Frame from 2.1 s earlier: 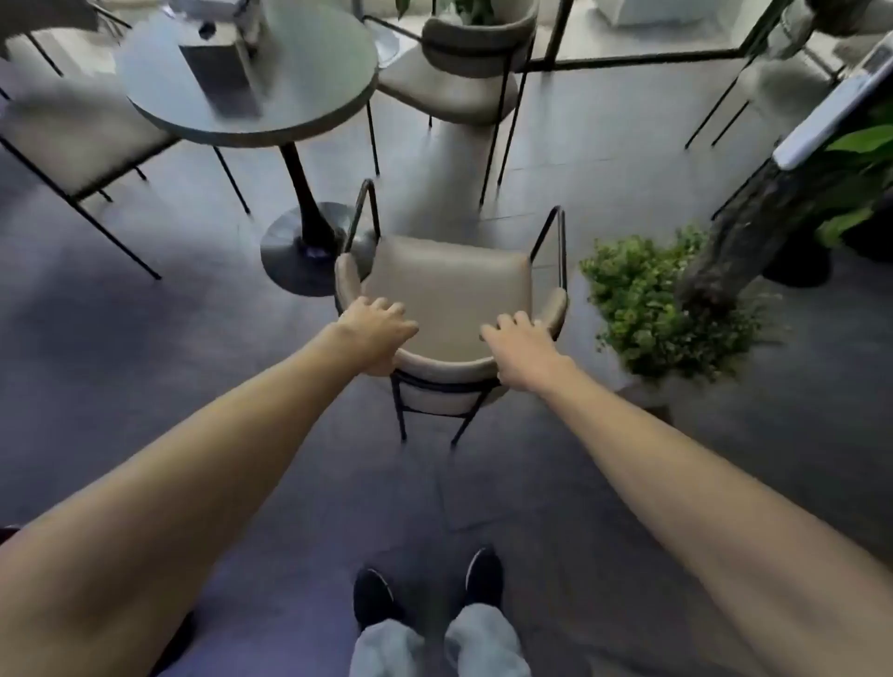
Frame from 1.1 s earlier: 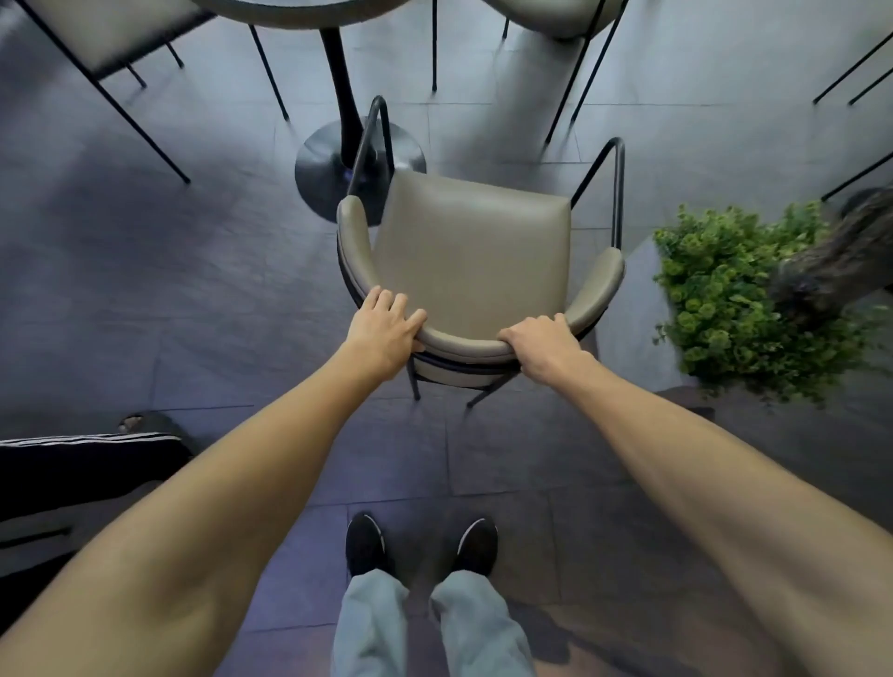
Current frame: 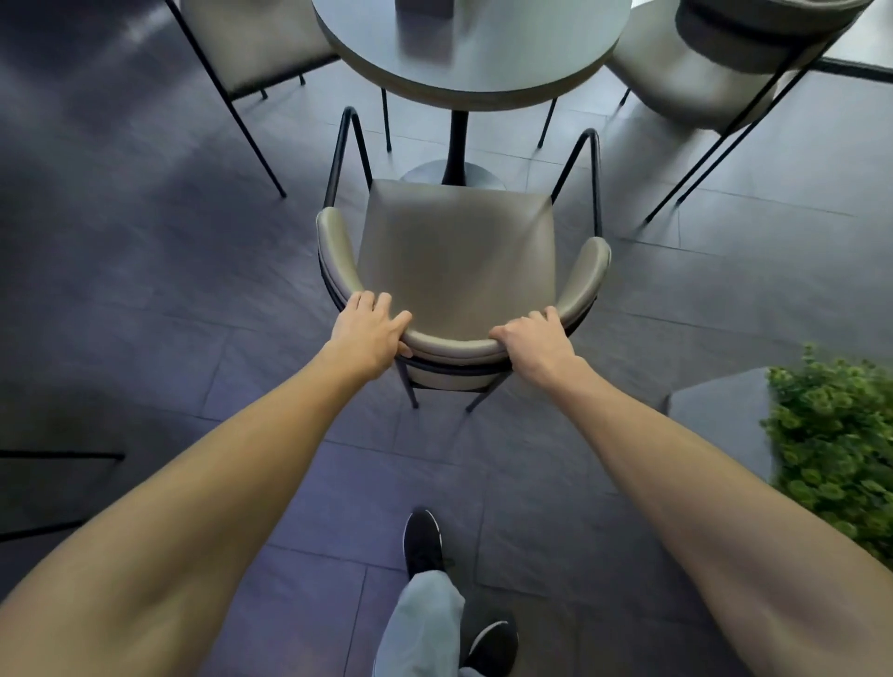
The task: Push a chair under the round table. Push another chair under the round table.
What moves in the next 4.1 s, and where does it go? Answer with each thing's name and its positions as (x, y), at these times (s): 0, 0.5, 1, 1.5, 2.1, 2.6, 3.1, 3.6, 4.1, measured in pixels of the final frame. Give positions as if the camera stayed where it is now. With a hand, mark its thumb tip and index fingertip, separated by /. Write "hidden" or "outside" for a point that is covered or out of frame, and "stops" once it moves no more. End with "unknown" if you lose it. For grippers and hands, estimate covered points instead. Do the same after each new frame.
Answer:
beige armchair with black metal frame: (458, 274) (445, 227) (570, 169) stops
beige armchair with black metal frame: (712, 63) (712, 63) (712, 63) (712, 63) (712, 63) (712, 63) (712, 63) (708, 47) (709, 43)
left hand: (412, 341)/(397, 315) (381, 274)/(375, 260) (474, 194)/(458, 179) outside outside outside outside (828, 24)/(802, 15) (822, 25)/(802, 19)
right hand: (519, 340)/(501, 342) (494, 284)/(476, 280) (536, 225)/(520, 205) outside outside outside outside outside/(859, 4) outside/(852, 13)

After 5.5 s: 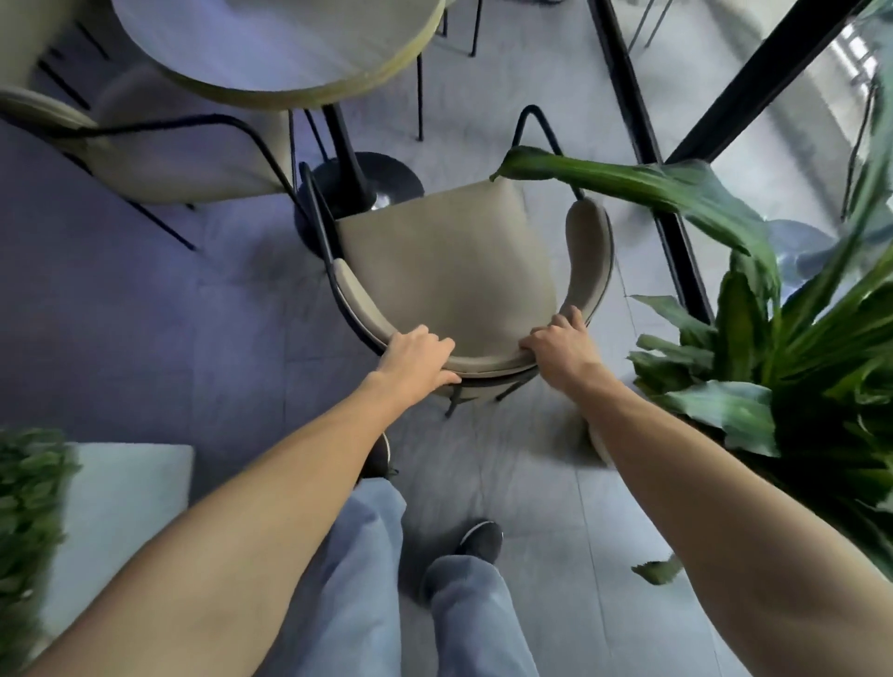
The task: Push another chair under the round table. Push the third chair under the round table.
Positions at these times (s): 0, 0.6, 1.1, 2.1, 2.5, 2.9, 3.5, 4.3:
beige armchair with black metal frame: (458, 283) (450, 248) (434, 238) stops
left hand: (461, 370)/(438, 348) (490, 315)/(465, 301) (464, 290)/(442, 285) (468, 205)/(442, 215) (445, 13)/(417, 18) outside outside outside
right hand: (546, 349)/(529, 356) (555, 281)/(544, 288) (529, 261)/(519, 270) (514, 214)/(495, 212) (481, 38)/(459, 16) outside outside outside

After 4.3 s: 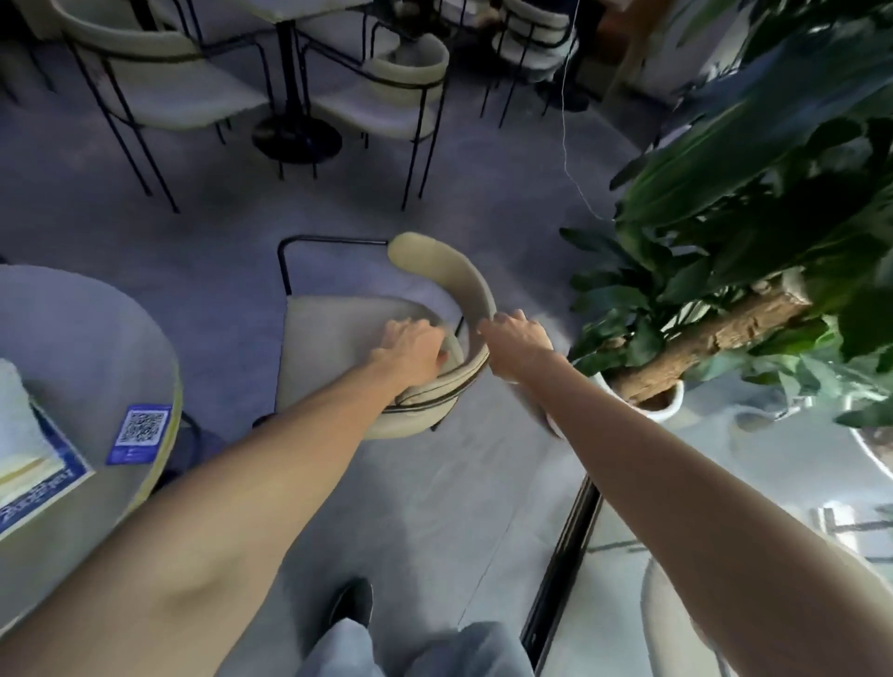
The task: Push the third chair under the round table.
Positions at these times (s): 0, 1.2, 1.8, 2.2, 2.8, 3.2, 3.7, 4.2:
beige armchair with black metal frame: (377, 349) (384, 349) (365, 392) (345, 424) (299, 434) (279, 437) stops
left hand: (444, 346)/(435, 337) (486, 364)/(462, 375) (486, 406)/(461, 419) (470, 447)/(441, 459) (414, 465)/(384, 474) (390, 467)/(358, 473) (387, 460)/(356, 467) (409, 410)/(386, 419)
right hand: (501, 349)/(483, 329) (490, 335)/(474, 348) (485, 373)/(466, 384) (472, 406)/(454, 419) (426, 417)/(408, 429) (409, 420)/(391, 430) (406, 413)/(388, 427) (393, 362)/(381, 378)

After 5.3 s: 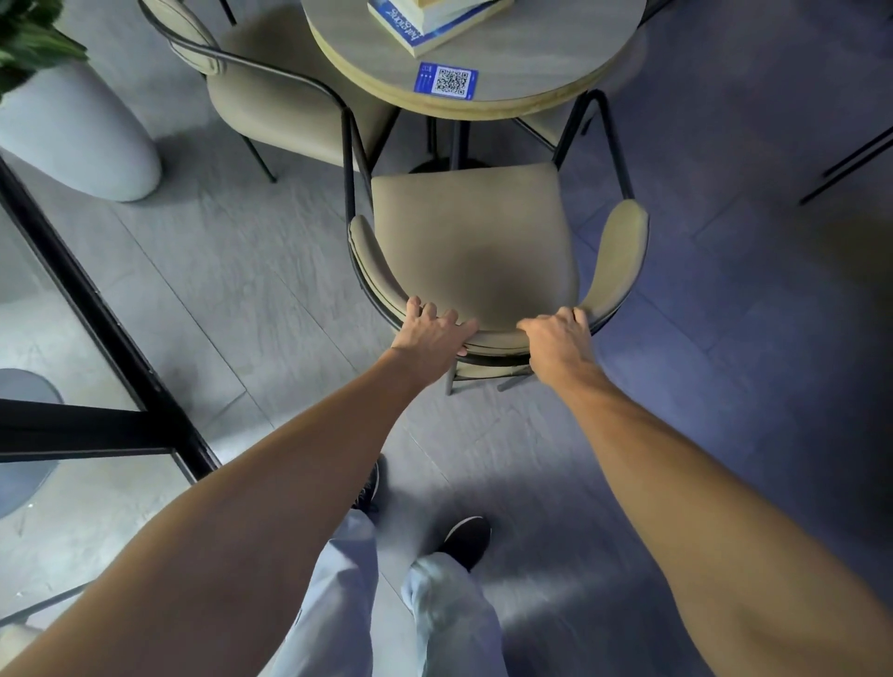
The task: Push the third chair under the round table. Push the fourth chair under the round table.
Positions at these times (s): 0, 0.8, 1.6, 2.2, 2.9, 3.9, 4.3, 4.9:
beige armchair with black metal frame: (593, 105) (593, 105) (593, 105) (593, 105) (593, 105) (593, 105) (593, 105) (543, 67)
beige armchair with black metal frame: (481, 258) (479, 250) (519, 274) stops
left hand: (457, 341)/(460, 323) (478, 338)/(463, 320) (683, 103)/(652, 89) outside outside outside outside outside
right hand: (552, 339)/(523, 335) (548, 350)/(527, 325) (725, 131)/(706, 103) outside outside outside outside outside

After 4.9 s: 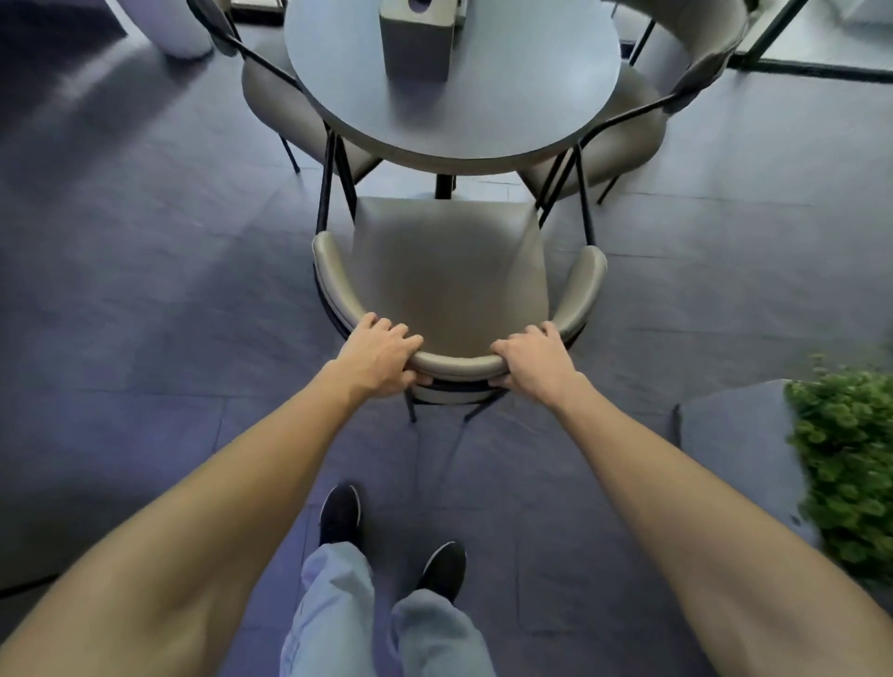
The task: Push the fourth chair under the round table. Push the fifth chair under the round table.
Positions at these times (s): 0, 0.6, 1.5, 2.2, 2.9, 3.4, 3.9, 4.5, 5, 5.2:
beige armchair with black metal frame: (451, 286) (455, 301) (455, 313) (496, 328) stops
beige armchair with black metal frame: (635, 112) (635, 112) (635, 112) (635, 112) (635, 112) (635, 112) (635, 112) (635, 112) (600, 89) (595, 93)
left hand: (429, 375)/(410, 348) (433, 402)/(411, 375) (434, 425)/(406, 393) (656, 193)/(611, 175) (816, 10)/(754, 10) outside outside outside (740, 2)/(720, 26) (736, 9)/(723, 25)
right hand: (490, 381)/(500, 355) (493, 402)/(505, 384) (492, 427)/(501, 399) (669, 247)/(679, 197) (841, 34)/outside outside outside outside outside outside/(697, 1)

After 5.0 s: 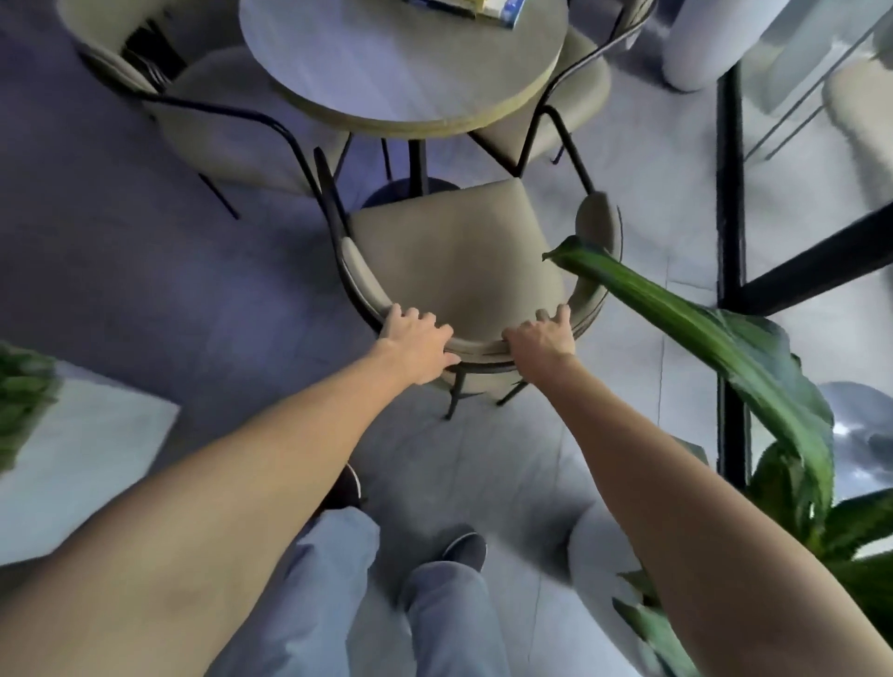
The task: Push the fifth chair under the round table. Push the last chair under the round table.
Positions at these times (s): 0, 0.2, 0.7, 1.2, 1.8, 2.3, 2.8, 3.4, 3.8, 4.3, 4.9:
beige armchair with black metal frame: (460, 272) (462, 273) (463, 290) (463, 294) (464, 296) (475, 320) stops
left hand: (456, 352)/(437, 333) (450, 349)/(437, 336) (455, 376)/(441, 365) (455, 387)/(440, 376) (463, 386)/(443, 370) (487, 211)/(459, 201) outside outside outside outside outside
right hand: (524, 348)/(515, 346) (524, 345)/(513, 346) (530, 369)/(519, 369) (534, 378)/(522, 376) (534, 390)/(517, 377) (529, 230)/(521, 185) (613, 50)/(608, 19) outside outside outside outside

